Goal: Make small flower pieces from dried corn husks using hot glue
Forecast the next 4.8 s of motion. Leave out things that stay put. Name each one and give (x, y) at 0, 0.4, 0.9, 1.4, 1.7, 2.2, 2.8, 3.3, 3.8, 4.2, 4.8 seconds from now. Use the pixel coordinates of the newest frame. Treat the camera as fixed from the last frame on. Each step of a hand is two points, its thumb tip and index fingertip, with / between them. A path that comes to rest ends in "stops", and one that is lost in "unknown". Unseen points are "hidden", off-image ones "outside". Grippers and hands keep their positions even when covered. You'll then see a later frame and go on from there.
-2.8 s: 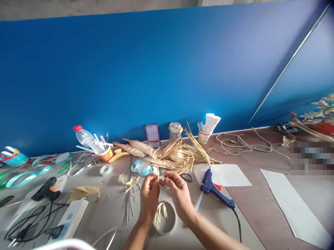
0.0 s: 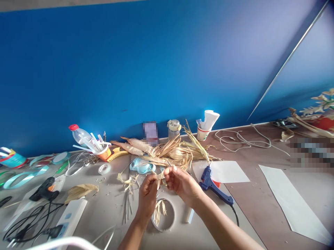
left hand: (158, 179)/(159, 184) (161, 181)/(163, 185) (159, 181)/(159, 184) (159, 179)/(158, 178) (160, 179)/(159, 180) (161, 180)/(159, 181) (162, 179)/(164, 182) (160, 177)/(162, 179) (162, 179)/(166, 180) (162, 179)/(166, 182) (160, 177)/(162, 181)
right hand: (172, 167)/(168, 174) (164, 174)/(168, 181) (180, 161)/(182, 170) (161, 181)/(159, 180) (162, 181)/(160, 180) (164, 181)/(162, 184) (163, 177)/(164, 185) (161, 178)/(161, 175) (161, 177)/(164, 182) (164, 178)/(166, 186) (162, 179)/(160, 181)

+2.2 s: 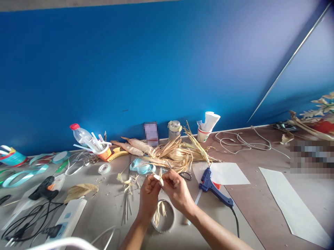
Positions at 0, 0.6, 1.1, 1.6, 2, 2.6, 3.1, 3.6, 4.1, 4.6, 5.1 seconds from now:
left hand: (162, 181)/(160, 182) (163, 180)/(164, 183) (160, 178)/(162, 179) (162, 180)/(166, 181) (163, 180)/(166, 183) (161, 178)/(163, 182) (161, 178)/(162, 181) (163, 181)/(166, 185) (164, 181)/(165, 173) (153, 179)/(155, 180) (158, 179)/(161, 185)
right hand: (164, 182)/(162, 185) (164, 178)/(164, 186) (162, 178)/(161, 175) (161, 178)/(165, 183) (165, 179)/(167, 187) (162, 180)/(161, 182) (161, 179)/(163, 181) (164, 179)/(167, 186) (167, 177)/(167, 185) (169, 173)/(171, 181) (162, 176)/(165, 184)

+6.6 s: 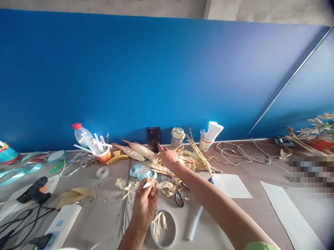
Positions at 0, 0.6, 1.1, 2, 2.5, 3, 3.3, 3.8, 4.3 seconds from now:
small corn husk flower: (150, 183) (150, 182) (159, 185) (163, 185) (162, 188) (160, 189) (162, 188) (161, 188) (149, 177)
left hand: (153, 183)/(150, 181) (153, 183)/(151, 182) (159, 185)/(157, 182) (163, 188)/(163, 191) (163, 189)/(164, 190) (164, 190)/(163, 192) (163, 190)/(164, 193) (162, 191)/(162, 195) (153, 182)/(152, 186)
right hand: (164, 155)/(159, 144) (162, 150)/(159, 141) (163, 191)/(162, 194) (166, 190)/(165, 182) (167, 183)/(170, 190) (172, 183)/(175, 188) (174, 173)/(169, 183) (171, 171)/(171, 176) (173, 193)/(169, 188)

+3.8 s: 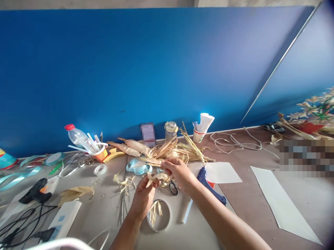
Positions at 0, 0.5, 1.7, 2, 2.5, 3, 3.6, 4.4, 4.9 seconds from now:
small corn husk flower: (153, 179) (141, 170) (148, 174) (149, 175) (154, 177) (159, 178) (151, 174) (147, 172) (144, 176)
small corn husk petal: hidden hidden hidden hidden (164, 175) (165, 177) (162, 184) (160, 192) (160, 192)
left hand: (154, 181)/(154, 185) (145, 175)/(145, 178) (150, 178)/(151, 181) (151, 178)/(151, 181) (156, 181)/(156, 183) (160, 181)/(157, 178) (154, 178)/(154, 178) (151, 176)/(150, 177) (154, 179)/(153, 180)
right hand: (162, 163)/(162, 167) (166, 183)/(163, 180) (163, 204)/(162, 205) (169, 195)/(168, 201) (164, 172)/(166, 176) (166, 172)/(169, 176) (169, 182)/(161, 181) (190, 182)/(186, 186) (199, 179)/(194, 180)

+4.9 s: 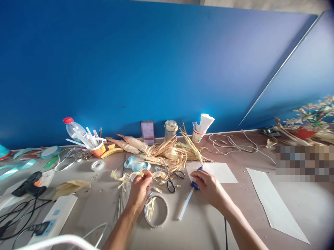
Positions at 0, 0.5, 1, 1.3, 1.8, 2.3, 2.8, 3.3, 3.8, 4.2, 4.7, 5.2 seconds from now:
small corn husk flower: (142, 173) (141, 174) (139, 175) (136, 175) (145, 176) (148, 176) (155, 172) (156, 175) (157, 180) (151, 175) (154, 176) (151, 172)
left hand: (152, 176)/(151, 177) (151, 174)/(152, 175) (149, 173)/(150, 172) (146, 170)/(148, 176) (151, 177)/(153, 177) (154, 181)/(156, 176) (157, 176)/(159, 179) (156, 176)/(160, 178) (156, 179)/(160, 180) (152, 176)/(154, 175) (154, 177)/(155, 178) (150, 174)/(151, 175)
right hand: (196, 177)/(191, 178) (171, 166)/(167, 170) (158, 165)/(155, 168) (164, 163)/(162, 167) (156, 179)/(150, 177) (152, 181)/(148, 185) (156, 177)/(156, 178) (157, 169)/(158, 174) (162, 168)/(165, 174) (164, 166)/(165, 173) (155, 179)/(159, 182) (159, 179)/(163, 182)

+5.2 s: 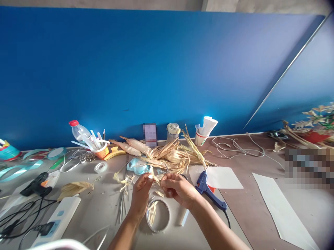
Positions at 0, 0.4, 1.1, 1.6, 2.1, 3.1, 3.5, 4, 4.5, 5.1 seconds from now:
small corn husk flower: (153, 176) (155, 178) (150, 175) (146, 173) (147, 173) (157, 179) (157, 177) (155, 176) (156, 180) (158, 181)
right hand: (161, 183)/(166, 186) (157, 184)/(161, 186) (159, 186)/(163, 189) (164, 204)/(160, 207) (156, 208)/(156, 209) (166, 182)/(162, 181) (163, 180)/(160, 170) (163, 178)/(160, 168) (162, 183)/(159, 165) (164, 185)/(157, 170)

